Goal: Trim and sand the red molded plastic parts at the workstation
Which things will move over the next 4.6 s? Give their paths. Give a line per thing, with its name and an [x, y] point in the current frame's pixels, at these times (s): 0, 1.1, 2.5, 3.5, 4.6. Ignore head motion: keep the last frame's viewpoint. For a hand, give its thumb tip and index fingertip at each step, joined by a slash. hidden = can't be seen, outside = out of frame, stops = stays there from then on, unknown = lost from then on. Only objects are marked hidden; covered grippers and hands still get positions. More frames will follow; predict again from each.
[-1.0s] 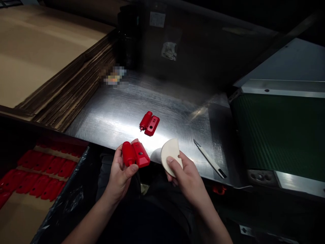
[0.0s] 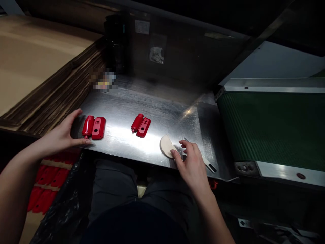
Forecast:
red molded plastic part: [141, 125] [139, 125] [151, 186] [147, 206] [149, 210]
slim trimming knife: [204, 159] [204, 159] [198, 152] [163, 187] [163, 193]
left hand: [91, 138]/[81, 109] [140, 137]/[143, 111] [157, 235]/[149, 159] outside/[152, 174] [151, 239]/[155, 179]
right hand: [174, 149]/[177, 143] [178, 145]/[174, 147] [190, 150]/[192, 150] [161, 188]/[160, 202] [162, 194]/[165, 209]

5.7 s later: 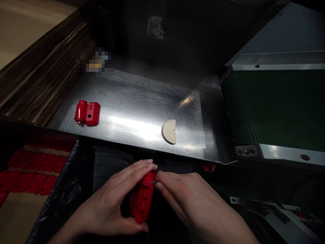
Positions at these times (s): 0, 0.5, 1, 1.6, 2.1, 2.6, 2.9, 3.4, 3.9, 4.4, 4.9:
red molded plastic part: [143, 197] [143, 194] [143, 192] [144, 191] [143, 191] [144, 193] [145, 189] [149, 184] [149, 189] stops
slim trimming knife: [156, 182] [158, 176] [156, 175] [156, 174] [155, 176] [156, 178] [181, 168] [172, 166] [160, 173] [158, 175] [158, 176]
left hand: [146, 223]/[150, 166] [148, 225]/[148, 160] [147, 216]/[148, 161] [149, 224]/[147, 161] [147, 216]/[150, 162] [147, 222]/[151, 165] [148, 215]/[152, 160] [152, 202]/[157, 160] [150, 209]/[156, 160] stops
right hand: [155, 184]/[157, 197] [158, 179]/[160, 195] [158, 179]/[161, 194] [157, 176]/[158, 190] [157, 177]/[160, 193] [156, 177]/[158, 192] [176, 151]/[172, 171] [161, 162]/[162, 164] [161, 173]/[161, 187] [160, 176]/[161, 187] [159, 177]/[160, 187]

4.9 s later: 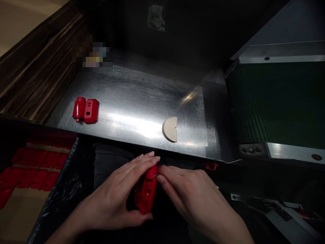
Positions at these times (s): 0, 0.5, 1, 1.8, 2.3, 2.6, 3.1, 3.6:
red molded plastic part: [146, 189] [145, 182] [138, 130] [135, 125] stops
beige half-round sanding pad: [170, 129] [170, 129] [170, 129] [151, 136] [153, 132] [150, 135] [150, 132] [153, 130]
slim trimming knife: [157, 176] [188, 169] [203, 144] [209, 142] stops
left hand: [147, 207]/[155, 162] [149, 205]/[153, 157] [139, 138]/[133, 117] [144, 133]/[129, 116] [146, 135]/[129, 116] [145, 134]/[129, 116] stops
right hand: [159, 176]/[159, 186] [179, 149]/[175, 161] [177, 130]/[182, 125] [149, 142]/[150, 144] [151, 138]/[152, 140] stops

